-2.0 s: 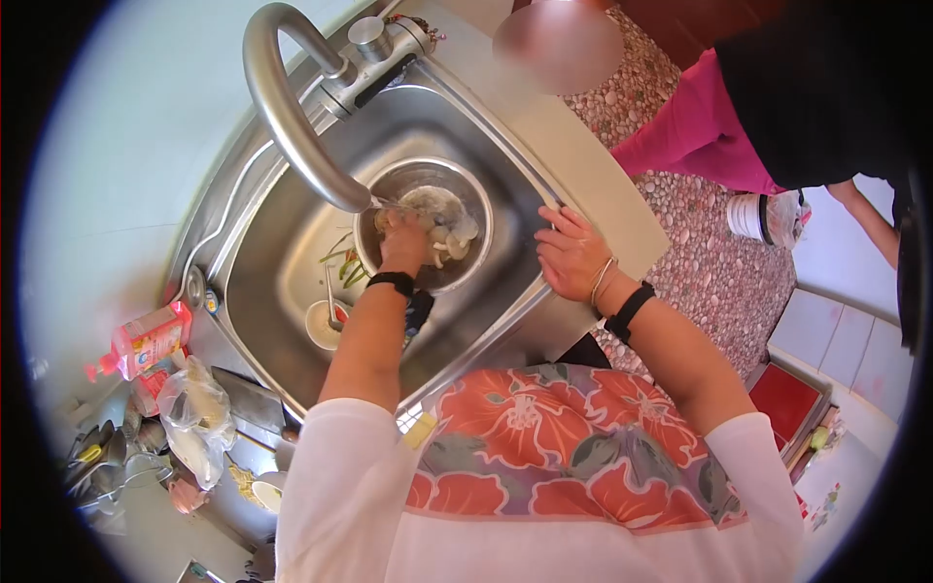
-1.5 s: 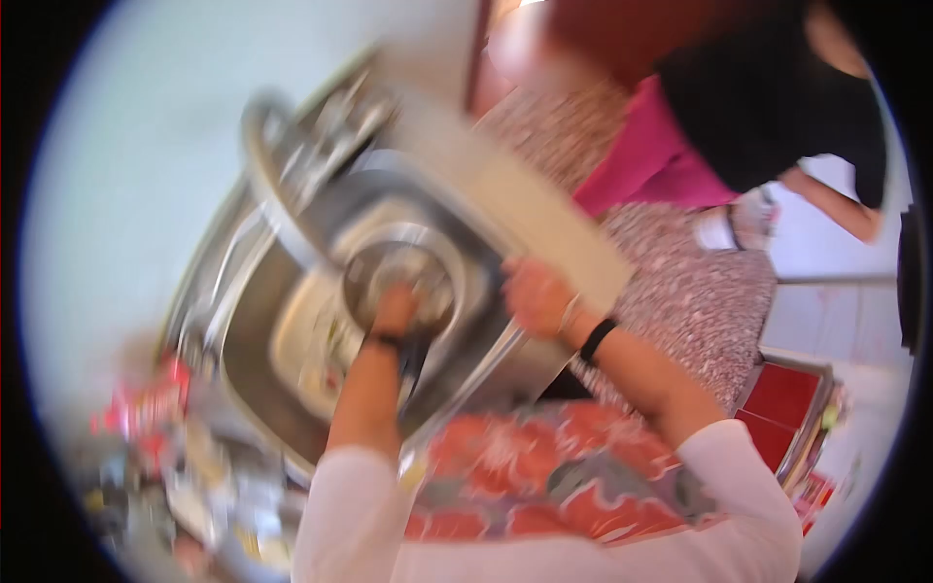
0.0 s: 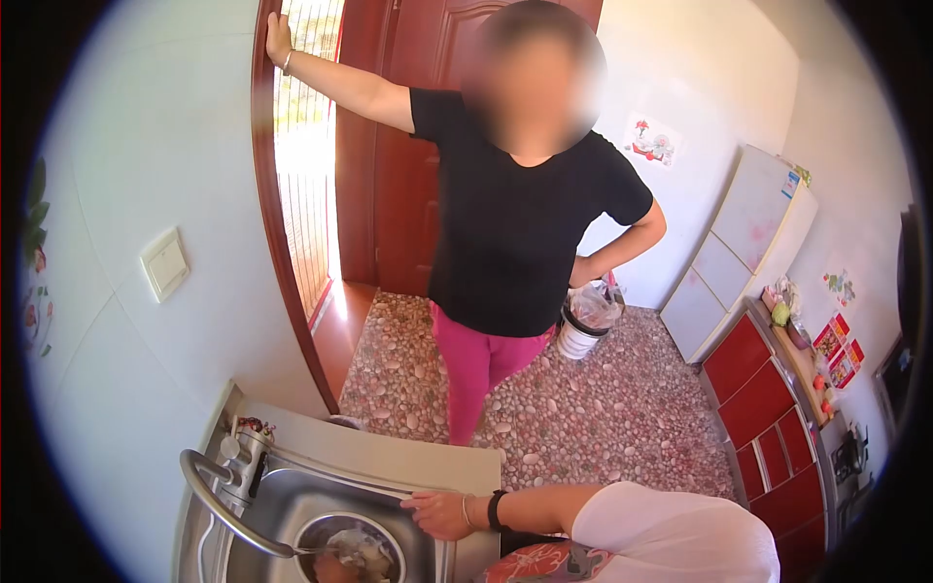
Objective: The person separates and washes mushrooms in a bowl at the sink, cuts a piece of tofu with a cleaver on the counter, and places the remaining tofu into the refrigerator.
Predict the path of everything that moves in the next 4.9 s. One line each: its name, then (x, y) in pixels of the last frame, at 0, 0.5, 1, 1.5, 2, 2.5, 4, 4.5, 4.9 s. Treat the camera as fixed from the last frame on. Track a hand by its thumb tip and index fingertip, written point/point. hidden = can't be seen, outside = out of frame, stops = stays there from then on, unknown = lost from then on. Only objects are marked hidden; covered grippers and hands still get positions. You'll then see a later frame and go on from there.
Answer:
bunch of mushrooms: (360, 554) (358, 562) (357, 558) (352, 558) (357, 559) (345, 560) (351, 574) stops
curved faucet spout: (208, 500) (208, 500) (208, 500) (208, 500) (208, 500) (208, 500) (208, 500) (236, 512) (230, 524)
left hand: (355, 561)/(337, 549) (367, 571)/(364, 569) (359, 556)/(331, 550) (358, 560)/(352, 566) (349, 555)/(352, 563) (372, 552)/(362, 546) outside outside outside/(318, 567)
right hand: (431, 530)/(433, 526) (434, 537)/(431, 535) (426, 529)/(422, 526) (427, 528)/(423, 526) (428, 528)/(422, 526) (427, 528)/(421, 525) (263, 458)/(235, 442) (277, 481)/(253, 462) (351, 556)/(324, 542)

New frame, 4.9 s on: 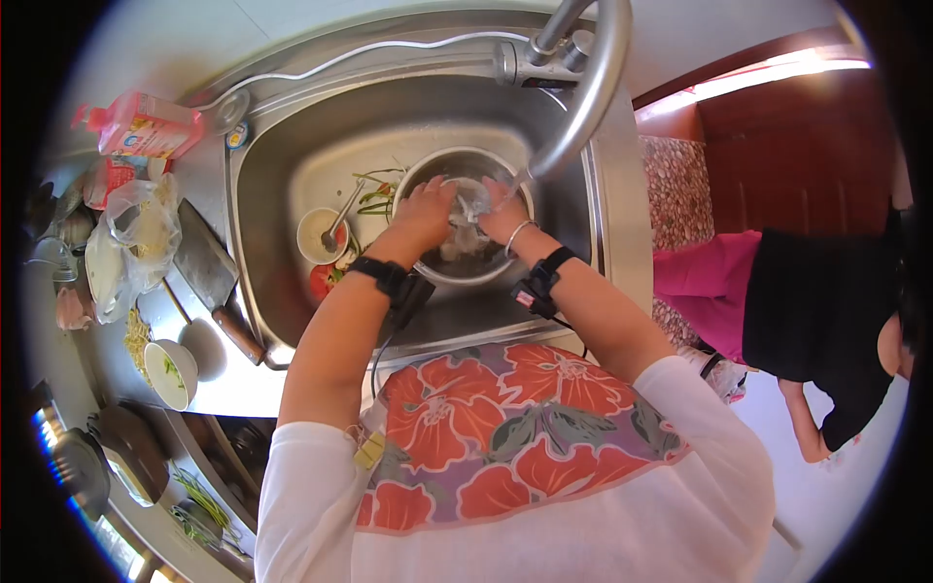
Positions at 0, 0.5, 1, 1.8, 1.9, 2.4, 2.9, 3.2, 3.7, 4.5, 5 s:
bunch of mushrooms: (465, 222) (461, 220) (451, 233) (358, 283) (363, 289) (385, 294) (309, 325) (301, 334) (313, 328) (382, 328) (425, 400)
steel bowl: (464, 216) (464, 216) (464, 216) (464, 216) (464, 216) (464, 216) (445, 214) (426, 244) (446, 213) (443, 239) (444, 279)
left hand: (445, 227)/(450, 183) (454, 236)/(455, 204) (468, 217)/(456, 214) (356, 250)/(359, 250) (366, 256)/(371, 257) (388, 260)/(393, 260) (302, 304)/(307, 295) (289, 313)/(295, 307) (306, 308)/(313, 301) (397, 308)/(398, 311) (405, 361)/(428, 358)
right hand: (483, 215)/(485, 178) (464, 230)/(460, 208) (471, 192)/(440, 212) (456, 266)/(452, 264) (445, 267)/(445, 263) (446, 272)/(442, 259) (478, 275)/(477, 269) (479, 220)/(467, 221) (467, 285)/(463, 270) (485, 257)/(479, 247) (377, 361)/(374, 365)

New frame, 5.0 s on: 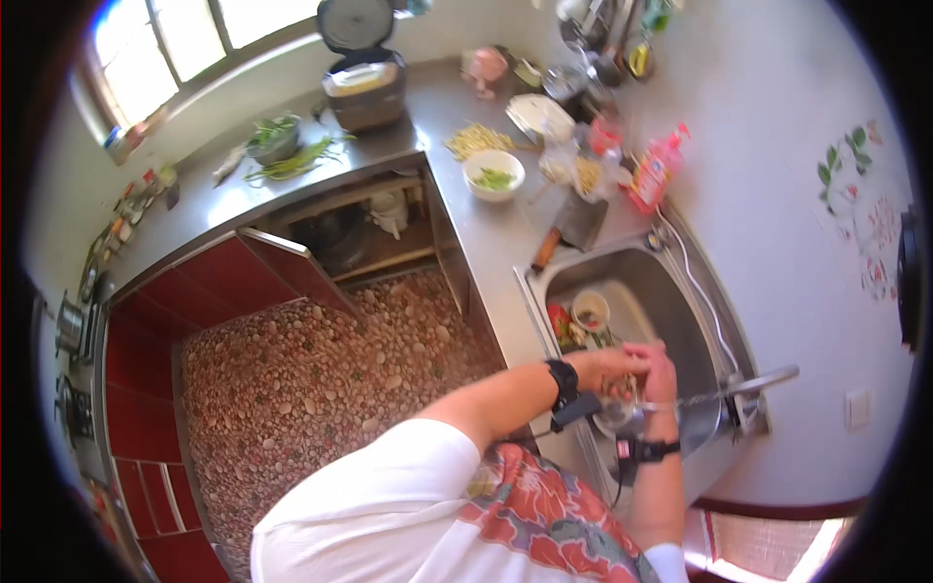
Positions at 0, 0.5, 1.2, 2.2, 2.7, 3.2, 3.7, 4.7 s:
bunch of mushrooms: (624, 382) (596, 378) (551, 370) (175, 563) outside outside hidden hidden
left hand: (652, 362)/(644, 378) (664, 364)/(663, 379) (564, 347)/(570, 368) (171, 570)/(169, 560) outside unknown
right hand: (658, 346)/(632, 349) (672, 360)/(674, 348) (666, 368)/(651, 355) (201, 330)/(206, 325) (118, 428)/(115, 424) (88, 487)/(85, 484) (92, 494)/(93, 495) unknown

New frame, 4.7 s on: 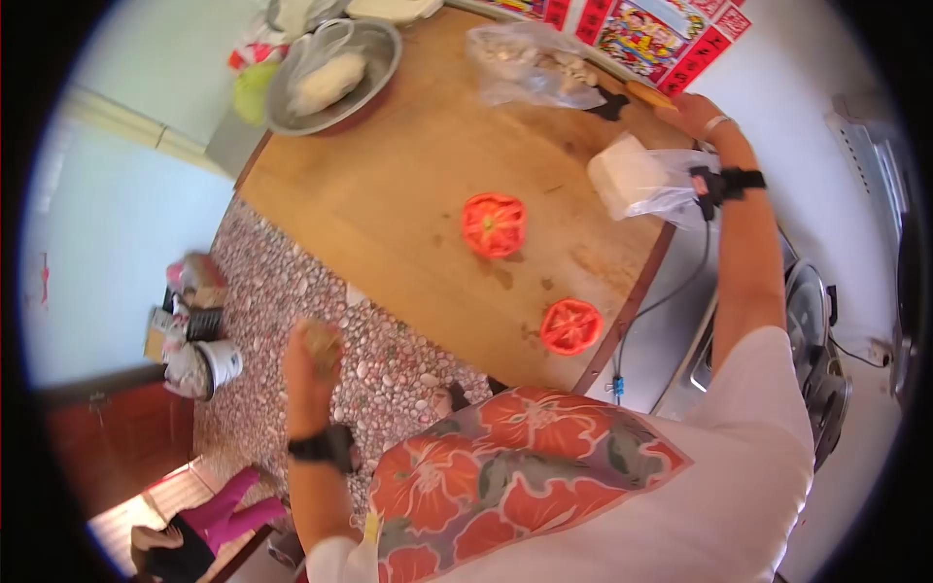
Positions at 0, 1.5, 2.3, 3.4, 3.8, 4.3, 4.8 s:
tofu block in plastic bag: (631, 178) (277, 511) outside outside outside outside outside
left hand: (304, 322)/(319, 325) (242, 511)/(254, 482) outside outside outside outside outside
right hand: (661, 122)/(670, 102) (246, 552)/(240, 542) outside outside outside outside outside

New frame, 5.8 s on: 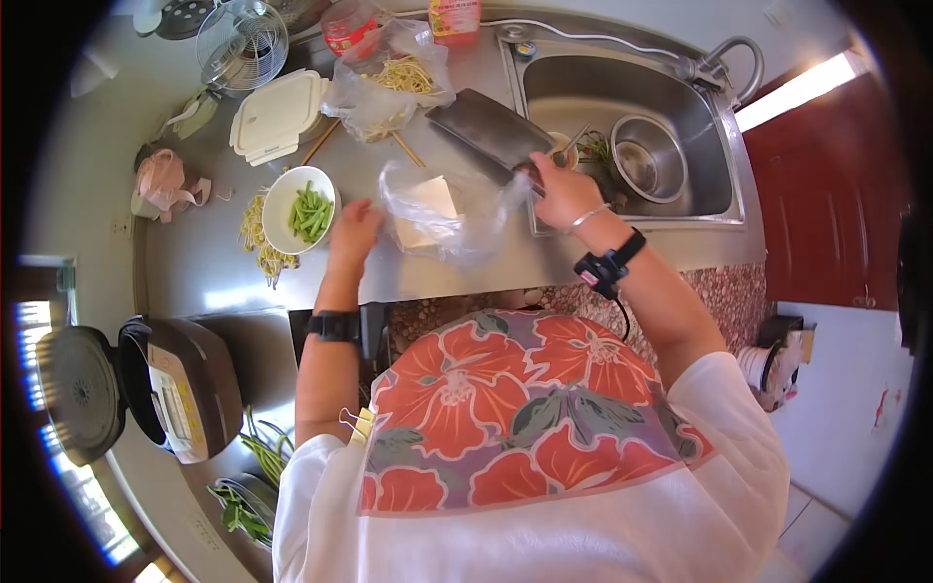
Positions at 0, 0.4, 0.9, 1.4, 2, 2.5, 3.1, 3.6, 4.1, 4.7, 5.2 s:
tofu block in plastic bag: (430, 213) (424, 216) (413, 228) (420, 224) (420, 218) (409, 221) (413, 214) (412, 211) (406, 220) (414, 227) (415, 222)
cleaver with wooden handle: (493, 134) (610, 120) (522, 180) (553, 212) (536, 199) (468, 184) (444, 171) (450, 172) (446, 195) (450, 201) (447, 203)
left hand: (377, 205)/(379, 200) (420, 235)/(423, 220) (372, 249)/(378, 226) (448, 268)/(445, 265) (393, 234)/(374, 206) (435, 260)/(429, 226) (464, 232)/(446, 204) (462, 230)/(446, 204) (462, 231)/(446, 201) (455, 226)/(435, 201) (454, 226)/(439, 198)
right hand: (547, 201)/(539, 163) (578, 260)/(599, 205) (539, 306)/(542, 266) (584, 335)/(583, 298) (577, 324)/(571, 288) (544, 212)/(510, 189) (522, 143)/(492, 141) (527, 148)/(498, 143) (529, 162)/(498, 155) (535, 160)/(506, 154) (519, 156)/(503, 156)

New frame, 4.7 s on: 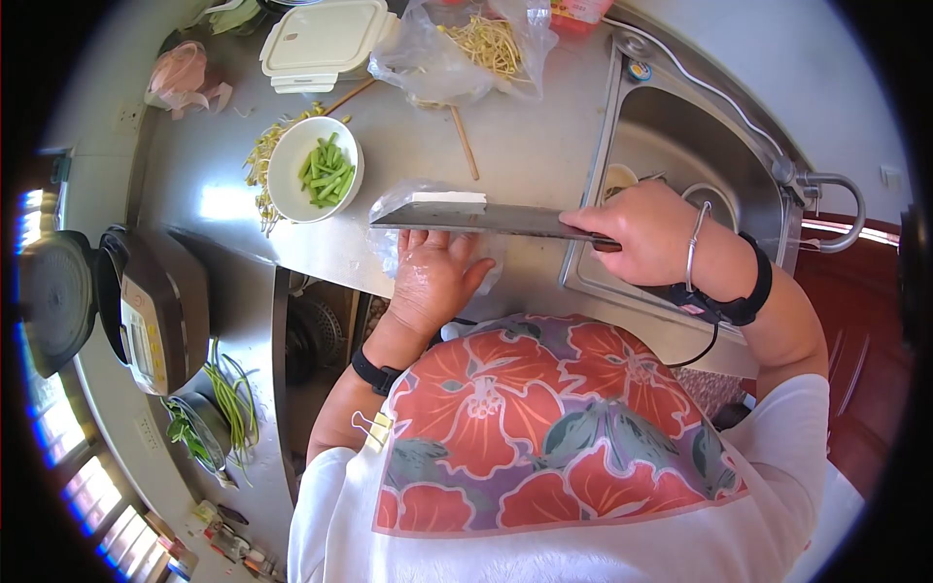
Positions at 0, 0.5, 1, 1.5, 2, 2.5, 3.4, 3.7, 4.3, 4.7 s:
tofu block in plastic bag: (437, 240) (441, 238) (436, 257) (442, 241) (442, 241) (439, 251) (577, 535) (597, 576) outside hidden
cleaver with wooden handle: (488, 220) (484, 217) (489, 220) (566, 219) (550, 151) (561, 149) (561, 149) hidden hidden hidden
tofu slice: (449, 197) (449, 197) (452, 202) (537, 202) (538, 122) (536, 115) (536, 115) hidden hidden hidden
left hand: (484, 265)/(473, 227) (482, 266)/(478, 229) (472, 270)/(467, 239) (376, 196)/(380, 181) (367, 230)/(356, 224) (366, 194)/(368, 190) (568, 549)/(579, 536) (632, 575)/(633, 567) outside outside
right hand: (607, 253)/(579, 226) (591, 232)/(573, 219) (589, 244)/(559, 217) (672, 271)/(654, 243) (593, 235)/(604, 202) (500, 248)/(513, 242) (633, 542)/(629, 537) outside/(627, 580) outside outside

